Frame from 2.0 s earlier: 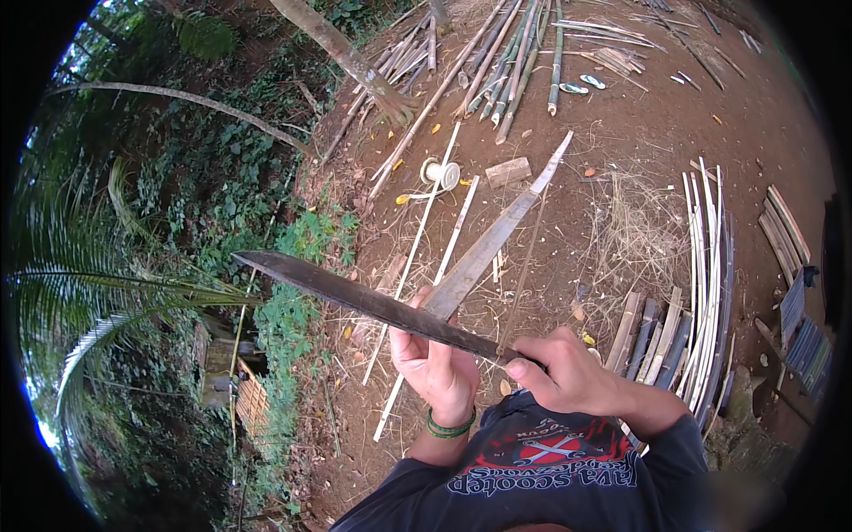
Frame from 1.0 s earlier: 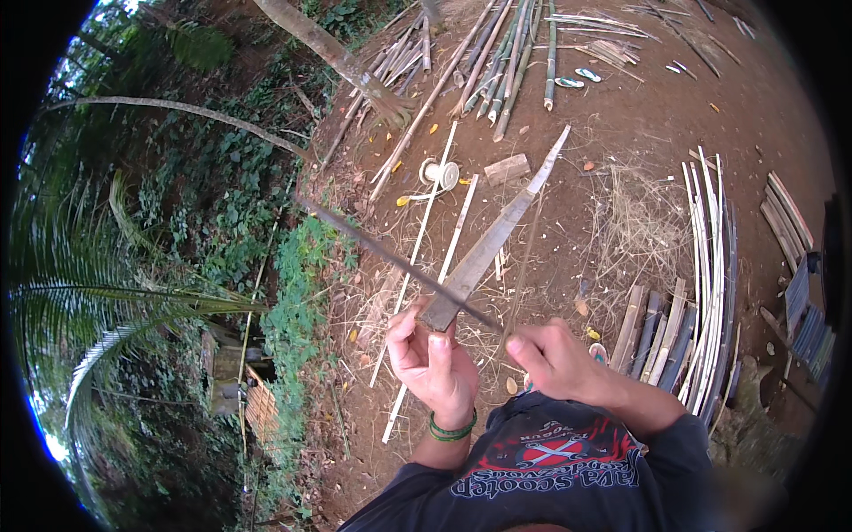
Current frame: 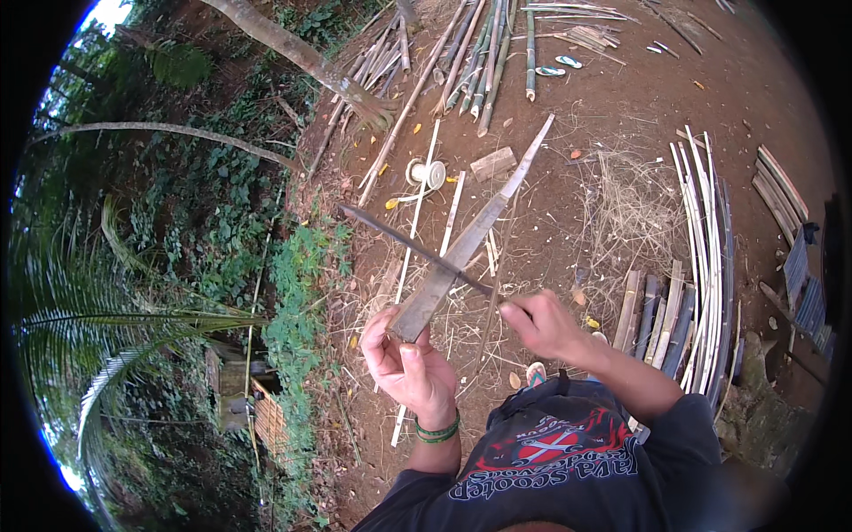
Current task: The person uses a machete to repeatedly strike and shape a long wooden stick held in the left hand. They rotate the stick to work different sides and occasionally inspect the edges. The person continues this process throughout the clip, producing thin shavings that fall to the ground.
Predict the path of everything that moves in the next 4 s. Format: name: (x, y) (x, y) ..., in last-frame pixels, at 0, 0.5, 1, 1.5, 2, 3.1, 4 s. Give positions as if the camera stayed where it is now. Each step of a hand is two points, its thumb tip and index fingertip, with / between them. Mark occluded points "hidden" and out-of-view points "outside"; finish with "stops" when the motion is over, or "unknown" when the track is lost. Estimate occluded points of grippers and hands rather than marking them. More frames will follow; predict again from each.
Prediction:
machete: (429, 255) (446, 246) (492, 220) (524, 186) (499, 200) (538, 167) (505, 131)
long bamboo strip: (473, 235) (477, 220) (486, 207) (493, 190) (516, 167) (494, 158) (442, 106)
left hand: (402, 350)/(383, 319) (381, 344)/(365, 314) (378, 336)/(357, 306) (351, 330)/(344, 291) (350, 342)/(392, 289) (280, 301)/(328, 254) (275, 172)/(312, 158)
right hand: (499, 308)/(511, 321) (508, 285)/(521, 304) (536, 243)/(547, 261) (547, 213)/(563, 242) (551, 223)/(564, 236) (551, 179)/(562, 197) (514, 142)/(525, 171)

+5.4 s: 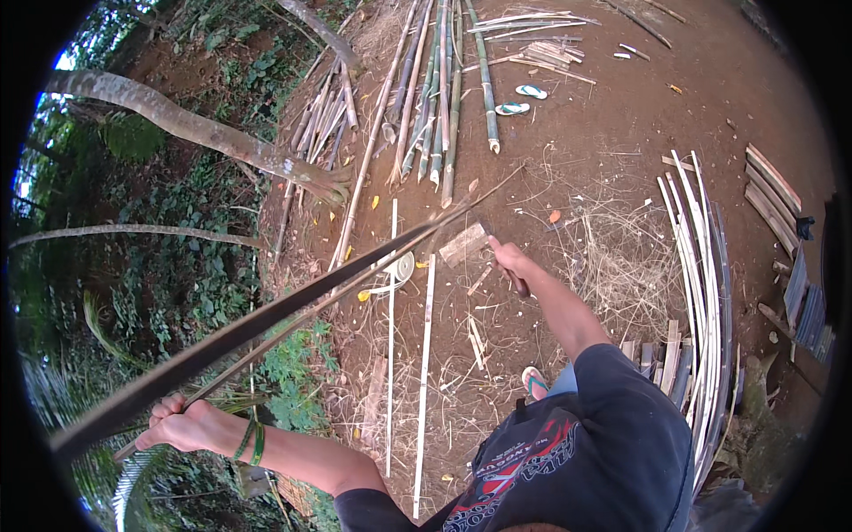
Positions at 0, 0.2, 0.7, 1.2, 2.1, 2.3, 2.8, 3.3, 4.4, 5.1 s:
machete: (487, 235) (466, 230) (420, 220) (455, 206) (485, 178) (483, 177) (517, 194) (554, 214) (337, 467) (354, 456)
long bamboo strip: (319, 307) (345, 281) (327, 249) (339, 250) (352, 246) (356, 240) (346, 237) (330, 234) (346, 463) (357, 472)
left hand: (139, 451)/(167, 431) (133, 431)/(157, 410) (94, 366)/(105, 349) (89, 366)/(111, 350) (93, 339)/(110, 335) (90, 339)/(104, 341) (89, 320)/(99, 325) (77, 348)/(97, 335) outside outside
right hand: (489, 241)/(499, 260) (474, 228)/(483, 253) (452, 237)/(477, 252) (474, 213)/(495, 225) (492, 179)/(507, 193) (484, 184)/(488, 202) (508, 140)/(516, 159) (548, 202)/(550, 222) (420, 482)/(438, 472) (434, 468)/(454, 465)

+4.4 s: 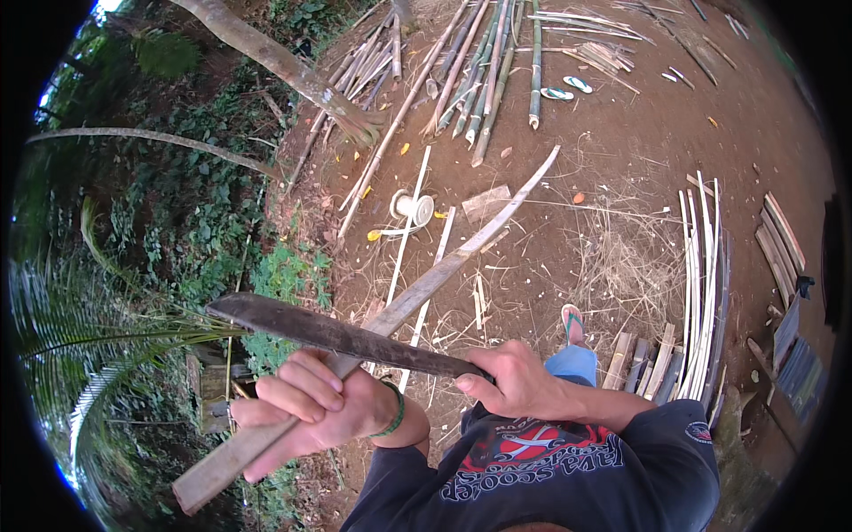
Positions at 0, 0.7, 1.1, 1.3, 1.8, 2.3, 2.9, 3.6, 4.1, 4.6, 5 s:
machete: (359, 343) (374, 341) (395, 321) (497, 243) (481, 256) (467, 268) (600, 218) (577, 215) (536, 184) (502, 243) (481, 314)
long bamboo strip: (406, 303) (411, 325) (430, 305) (441, 303) (460, 263) (472, 242) (500, 215) (507, 197) (524, 182) (485, 278) (455, 366)
left hand: (249, 475)/(286, 420) (287, 484)/(313, 425) (286, 487)/(316, 432) (293, 491)/(320, 434) (283, 492)/(316, 444) (271, 488)/(294, 435) (247, 476)/(283, 418) (244, 473)/(289, 398) (254, 406)/(301, 391) (256, 452)/(286, 430) (257, 501)/(276, 472)
right hand: (463, 370)/(477, 368) (472, 364)/(486, 371) (477, 347)/(489, 357) (513, 300)/(521, 318) (508, 302)/(515, 318) (524, 282)/(532, 298) (563, 220)/(575, 240) (569, 211)/(576, 233) (528, 204)/(509, 226) (477, 261)/(473, 270) (454, 335)/(451, 342)

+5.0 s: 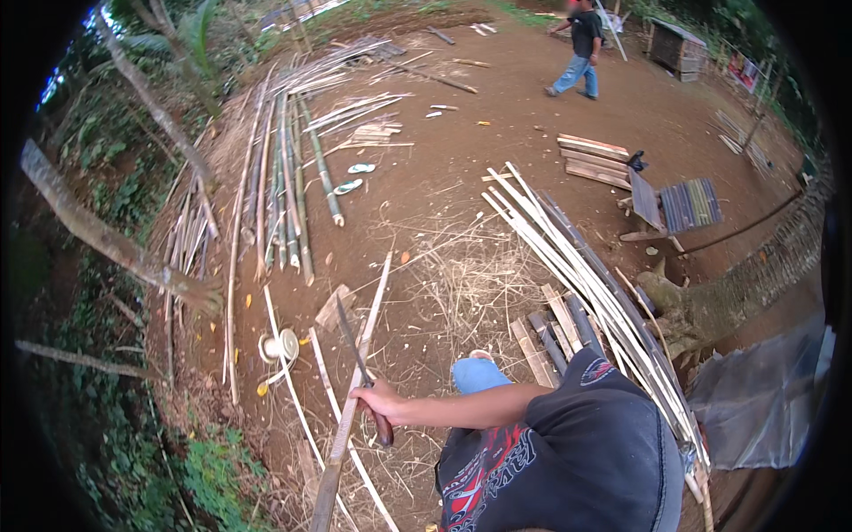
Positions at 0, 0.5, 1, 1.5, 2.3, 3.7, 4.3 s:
machete: (361, 366) (394, 442) (448, 487) (491, 408) (461, 374) (447, 420) (459, 399)
long bamboo strip: (353, 396) (408, 444) (481, 502) (438, 499) (411, 449) outside (469, 450)
right hand: (351, 395)/(354, 402) (396, 476)/(402, 482) (503, 495)/(503, 486) (490, 425)/(494, 421) (468, 387)/(476, 383) (442, 437)/(445, 442) (452, 429)/(453, 431)

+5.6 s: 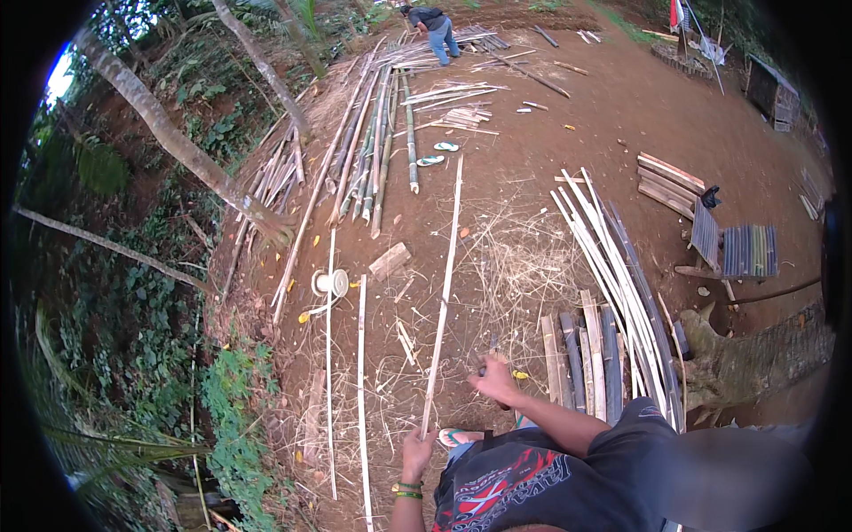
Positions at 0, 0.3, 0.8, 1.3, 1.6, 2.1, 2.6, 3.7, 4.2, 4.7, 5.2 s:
machete: (487, 362) (561, 374) (548, 368) (534, 362) (512, 366) (410, 407) (409, 366) (388, 327) (406, 361) (442, 254) (447, 215)
long bamboo strip: (443, 313) (450, 360) (440, 369) (441, 370) (437, 359) (432, 330) (429, 296) (417, 275) (405, 263) (400, 286) (423, 273)
left hand: (436, 432)/(431, 433) (441, 441)/(433, 446) (439, 456)/(442, 463) (442, 453)/(445, 461) (434, 455)/(436, 467) (433, 424)/(434, 432) (430, 428)/(430, 433) (401, 388)/(411, 400) (403, 388)/(414, 403) (395, 441)/(407, 453) (399, 459)/(406, 471)
right hand: (473, 377)/(481, 362) (567, 400)/(571, 393) (597, 425)/(599, 427) (543, 385)/(553, 383) (526, 387)/(533, 384) (465, 411)/(470, 399) (464, 381)/(472, 375) (429, 368)/(446, 363) (464, 347)/(468, 342) (502, 253)/(506, 254) (496, 231)/(502, 236)

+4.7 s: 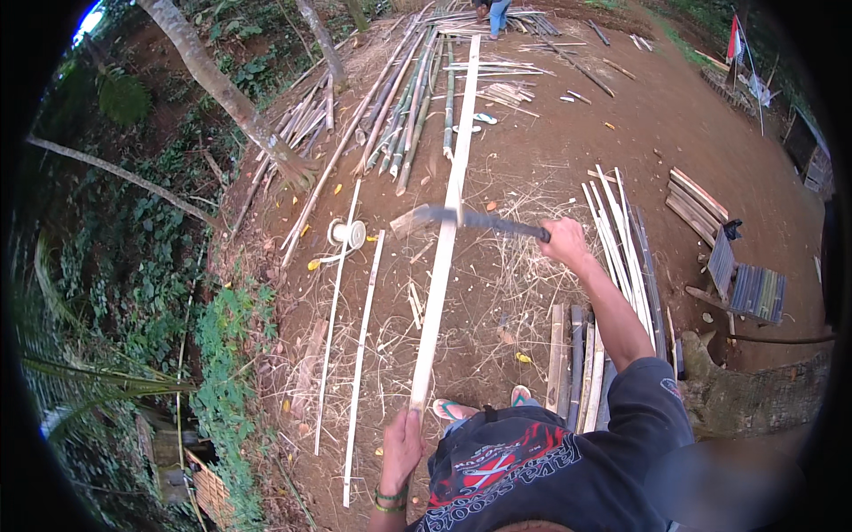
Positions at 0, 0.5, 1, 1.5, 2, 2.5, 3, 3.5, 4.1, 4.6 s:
machete: (486, 222) (497, 184) (490, 192) (507, 195) (532, 185) (585, 174) (574, 201) (427, 398) (496, 211) (489, 228)
long bamboo strip: (446, 246) (470, 238) (459, 248) (457, 271) (511, 302) (477, 295) (468, 278) (464, 295) (463, 281) (465, 285)
left hand: (416, 409)/(424, 423) (416, 428)/(420, 442) (413, 431)/(416, 445) (400, 466)/(402, 459) (391, 491)/(396, 493) (369, 504)/(380, 506) (398, 469)/(407, 492) (423, 417)/(426, 446) (416, 439)/(421, 464) (412, 451)/(417, 477)
right hand: (546, 233)/(550, 235) (543, 210)/(547, 216) (542, 217)/(546, 219) (557, 217)/(560, 221) (569, 206)/(573, 208) (600, 203)/(604, 202) (570, 245)/(572, 252) (488, 381)/(496, 372) (542, 246)/(549, 250) (542, 259)/(544, 261)

